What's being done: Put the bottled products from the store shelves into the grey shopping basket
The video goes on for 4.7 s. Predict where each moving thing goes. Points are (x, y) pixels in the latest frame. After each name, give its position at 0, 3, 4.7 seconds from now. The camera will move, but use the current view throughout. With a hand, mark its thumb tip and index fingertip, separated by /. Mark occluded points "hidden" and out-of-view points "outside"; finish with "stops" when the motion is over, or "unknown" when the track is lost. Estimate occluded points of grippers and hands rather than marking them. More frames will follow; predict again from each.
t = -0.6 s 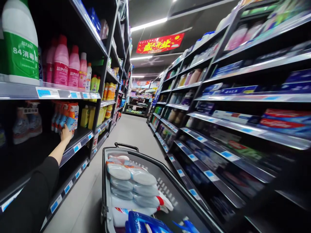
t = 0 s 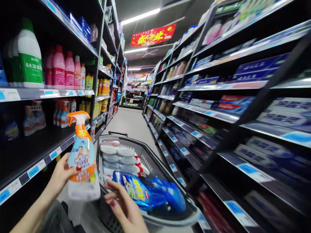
orange and blue Mr Muscle spray bottle: (83, 161) (99, 180) (143, 184)
left hand: (81, 164)/(78, 154) (89, 191)/(85, 173) (79, 201)/(101, 190)
right hand: (110, 200)/(104, 185) (105, 206)/(106, 187) (158, 202)/(167, 197)

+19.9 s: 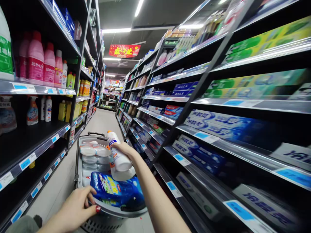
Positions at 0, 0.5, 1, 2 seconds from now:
white bottle with orange cap: hidden (116, 156) (104, 157) (90, 150)
left hand: (100, 205)/(100, 194) (58, 198)/(61, 193) (62, 205)/(64, 205) (54, 218)/(55, 220)

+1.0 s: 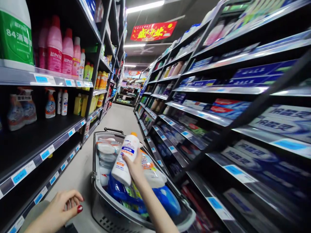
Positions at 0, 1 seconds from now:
white bottle with orange cap: (126, 159) (110, 149)
left hand: (81, 206)/(82, 205) (72, 216)/(72, 217)
right hand: (124, 154)/(135, 148) (106, 159)/(116, 151)

